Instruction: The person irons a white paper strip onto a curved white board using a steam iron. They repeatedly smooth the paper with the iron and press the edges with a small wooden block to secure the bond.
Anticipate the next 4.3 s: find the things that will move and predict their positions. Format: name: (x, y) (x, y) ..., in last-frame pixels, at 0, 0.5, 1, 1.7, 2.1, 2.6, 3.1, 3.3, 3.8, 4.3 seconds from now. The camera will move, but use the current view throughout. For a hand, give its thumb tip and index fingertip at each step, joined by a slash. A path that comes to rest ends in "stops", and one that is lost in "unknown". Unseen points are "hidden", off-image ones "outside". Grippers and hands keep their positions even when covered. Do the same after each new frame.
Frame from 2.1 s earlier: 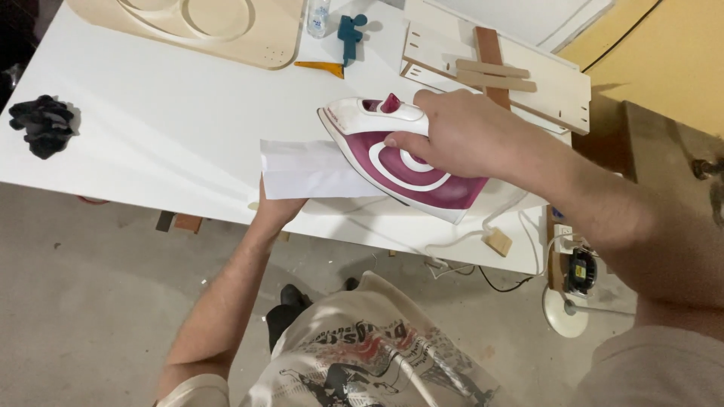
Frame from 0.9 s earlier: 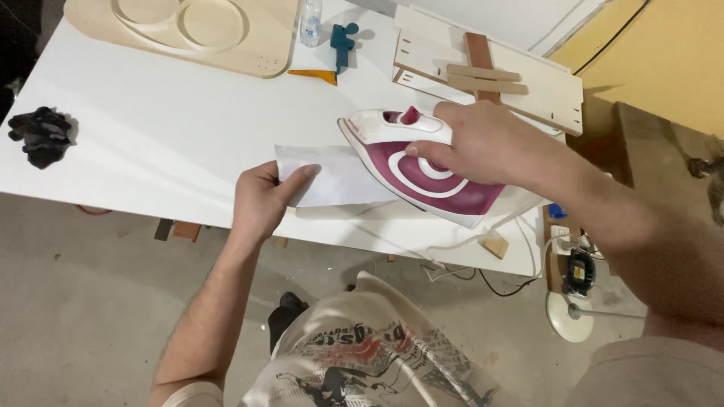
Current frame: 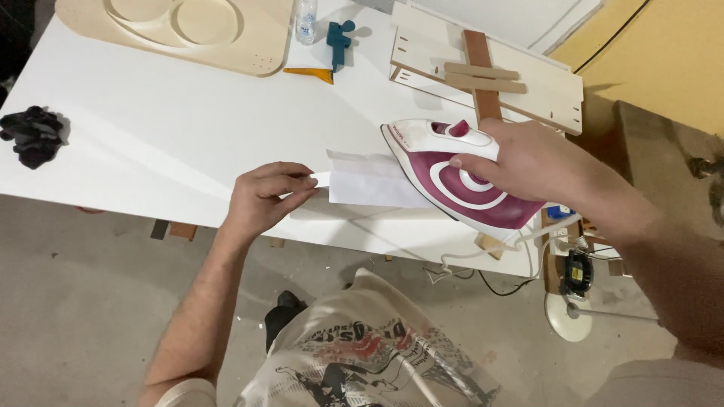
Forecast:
white and purple steam iron: (464, 179) (432, 172) (389, 174) (449, 182) (419, 178) (405, 177) (480, 179) (498, 173) (659, 266) (549, 236)
white paper sheet: (376, 181) (376, 181) (376, 181) (376, 181) (376, 181) (376, 181) (376, 181) (416, 177) (426, 141) (364, 83)
curved white board with edge banding: (396, 213) (379, 212) (369, 216) (389, 220) (377, 215) (375, 215) (416, 212) (417, 208) (455, 203) (447, 194)
left hand: (313, 190)/(314, 188) (313, 191)/(314, 188) (315, 195)/(315, 193) (315, 194)/(315, 192) (315, 192)/(312, 192) (312, 190)/(312, 187) (325, 189)/(321, 162) (347, 185)/(362, 177) (300, 148)/(306, 157) (278, 138)/(285, 167)
right hand: (461, 164)/(487, 162) (424, 164)/(456, 159) (379, 165)/(417, 154) (448, 175)/(480, 162) (410, 175)/(439, 151) (403, 176)/(440, 161) (481, 173)/(510, 162) (508, 157)/(541, 163) (643, 285)/(671, 282) (542, 243)/(553, 248)

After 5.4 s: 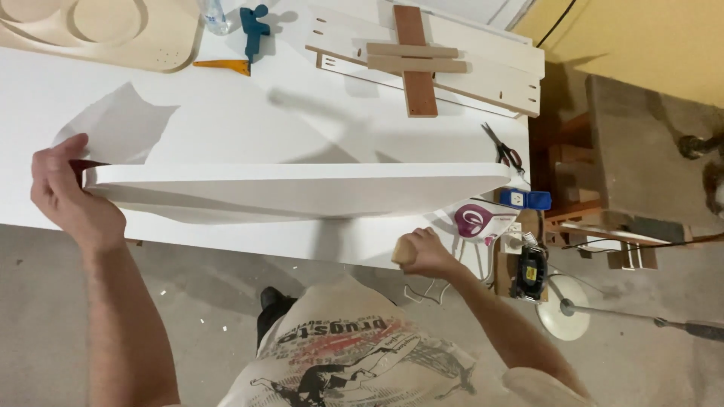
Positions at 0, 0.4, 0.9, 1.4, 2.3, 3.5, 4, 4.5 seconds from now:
white paper sheet: (116, 128) (108, 112) (101, 121) (96, 122) (105, 125) (112, 136) (102, 132) (97, 128)
curved white board with edge banding: (296, 192) (298, 191) (267, 189) (231, 195) (245, 194) (233, 204) (232, 207) (244, 190)
small wooden block: (404, 251) (457, 167) (335, 168) (193, 166) (223, 179) (174, 182) (100, 177) (367, 158)
left hand: (50, 157)/(85, 144) (143, 187)/(86, 132) (152, 188)/(87, 133) (152, 189)/(93, 137) (154, 193)/(102, 138) (158, 190)/(111, 143) (156, 186)/(108, 140) (140, 188)/(103, 139)
right hand: (402, 271)/(403, 242) (447, 194)/(448, 150) (328, 192)/(330, 150) (181, 191)/(198, 147) (212, 198)/(225, 151) (165, 198)/(179, 147) (87, 201)/(105, 147) (344, 184)/(360, 142)

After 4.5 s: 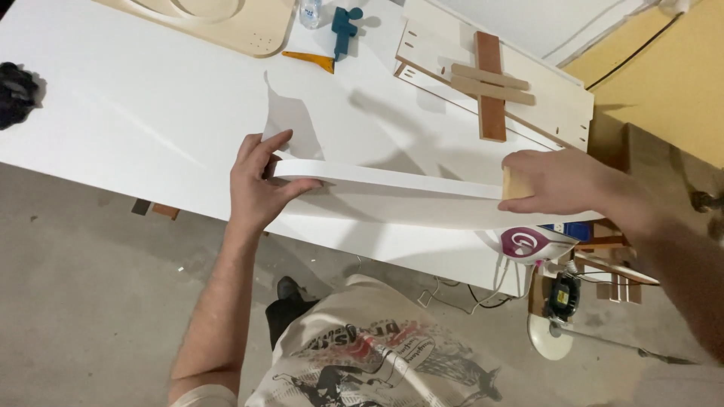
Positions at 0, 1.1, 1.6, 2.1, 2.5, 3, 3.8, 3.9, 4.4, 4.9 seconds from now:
white paper sheet: (290, 122) (286, 123) (306, 115) (299, 117) (291, 114) (300, 117) (302, 128) (297, 131) (319, 139) hidden
curved white board with edge banding: (413, 199) (407, 202) (425, 198) (424, 207) (426, 206) (434, 202) (417, 197) (422, 199) (438, 196) (442, 124)
small wooden block: (515, 184) (397, 167) (566, 196) (431, 182) (336, 175) (434, 240) (469, 263) stops
left hand: (318, 183)/(290, 133) (313, 185)/(280, 132) (314, 179)/(284, 130) (317, 179)/(283, 125) (318, 177)/(284, 127) (311, 181)/(281, 130) (289, 181)/(266, 133) (287, 182)/(264, 136) (288, 194)/(269, 158) (375, 33)/outside
right hand: (497, 205)/(502, 168) (389, 195)/(397, 151) (553, 218)/(570, 192) (423, 199)/(425, 158) (334, 183)/(336, 143) (419, 258)/(424, 224) (501, 252)/(509, 245) (515, 246)/(535, 231) (444, 188)/(447, 170) (529, 156)/(547, 150)

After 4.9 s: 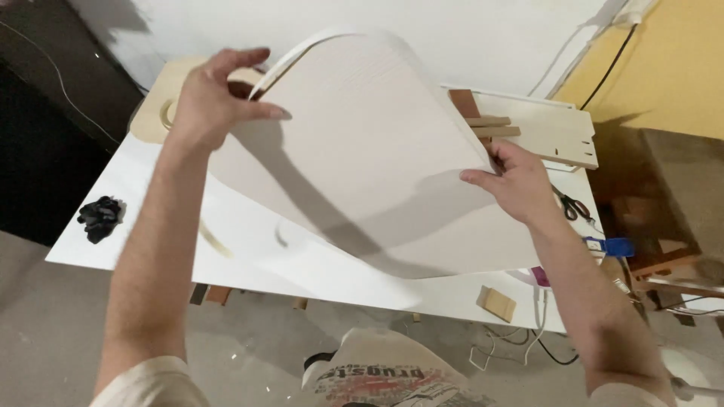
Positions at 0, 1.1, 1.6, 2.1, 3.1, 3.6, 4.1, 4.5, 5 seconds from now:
white and purple steam iron: (540, 276) (540, 276) (540, 276) (540, 276) (540, 276) (540, 276) (540, 276) (540, 276) (560, 271)
white paper sheet: hidden (538, 62) (552, 71) (573, 102) (604, 148) (640, 121) (648, 136) (633, 124) (615, 142)
curved white board with edge banding: (368, 164) (467, 183) (516, 192) (497, 185) (504, 199) (523, 208) (528, 201) (508, 192) (537, 179)
left hand: (286, 114)/(268, 54) (548, 134)/(553, 67) (551, 141)/(563, 75) (546, 120)/(558, 111) (556, 130)/(559, 125) (637, 159)/(632, 134) (687, 176)/(677, 63) (659, 148)/(679, 50) (628, 131)/(606, 123)
right hand: (463, 174)/(480, 166) (516, 221)/(516, 204) (588, 40)/outside unknown

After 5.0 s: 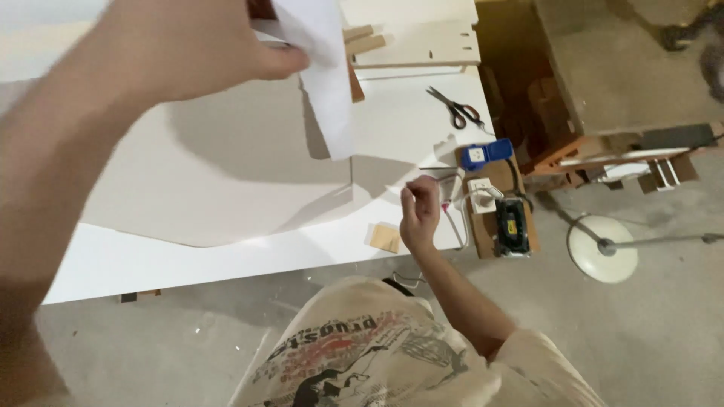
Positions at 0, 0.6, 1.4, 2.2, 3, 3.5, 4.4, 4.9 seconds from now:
white and purple steam iron: (441, 192) (440, 176) (415, 89) (420, 80) (496, 80) (484, 56) (442, 38) (436, 41)
white paper sheet: (322, 68) (328, 60) (322, 55) (239, 9) stops
curved white board with edge banding: (198, 153) (196, 158) (155, 184) (129, 177) (88, 148) (98, 140) (94, 174) (94, 173)
left hand: (302, 57)/(289, 47) (307, 62)/(283, 32) (297, 88)/outside (235, 61)/(238, 54) (224, 42)/(235, 55) (217, 32)/(235, 41) (218, 41)/(227, 43) (208, 42)/(227, 41)
right hand: (407, 194)/(409, 189) (438, 194)/(447, 185) (443, 88)/(435, 108) (442, 74)/(432, 99) (488, 46)/(471, 78) (422, 25)/(434, 63) outside/(440, 15) outside/(442, 18)

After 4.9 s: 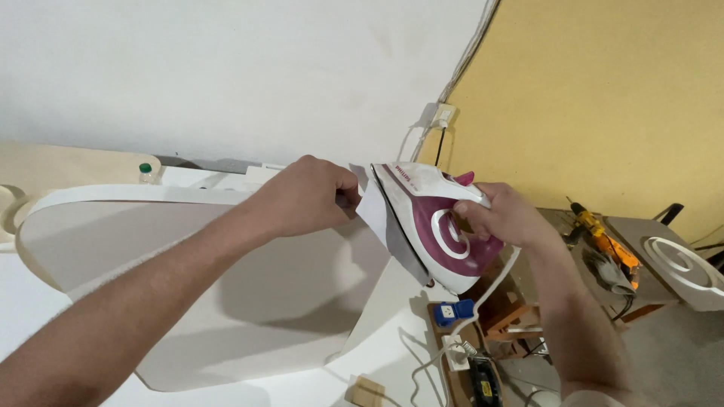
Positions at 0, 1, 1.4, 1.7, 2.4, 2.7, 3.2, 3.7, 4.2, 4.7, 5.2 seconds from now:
white and purple steam iron: (436, 226) (433, 262) (447, 247) (454, 238) (454, 221) (451, 217) (439, 215) (434, 212) (433, 206) (424, 202) (435, 202)
curved white board with edge banding: (221, 288) (200, 283) (201, 282) (196, 282) (190, 270) (189, 267) (193, 267) (188, 271) (182, 276) (190, 273) (198, 271)
left hand: (344, 213)/(351, 214) (349, 211)/(344, 217) (346, 214)/(347, 217) (343, 215)/(347, 214) (343, 219)/(350, 212) (345, 220)/(350, 213) (332, 218)/(346, 221) (295, 215)/(311, 218) (284, 217)/(304, 220) (289, 213)/(303, 218) (295, 210)/(305, 212)
right hand: (459, 207)/(466, 220) (463, 242)/(459, 251) (479, 233)/(474, 239) (484, 223)/(475, 234) (482, 208)/(474, 222) (478, 204)/(475, 222) (462, 204)/(477, 228) (455, 198)/(476, 223) (460, 184)/(468, 186) (448, 183)/(461, 188) (460, 196)/(467, 222)

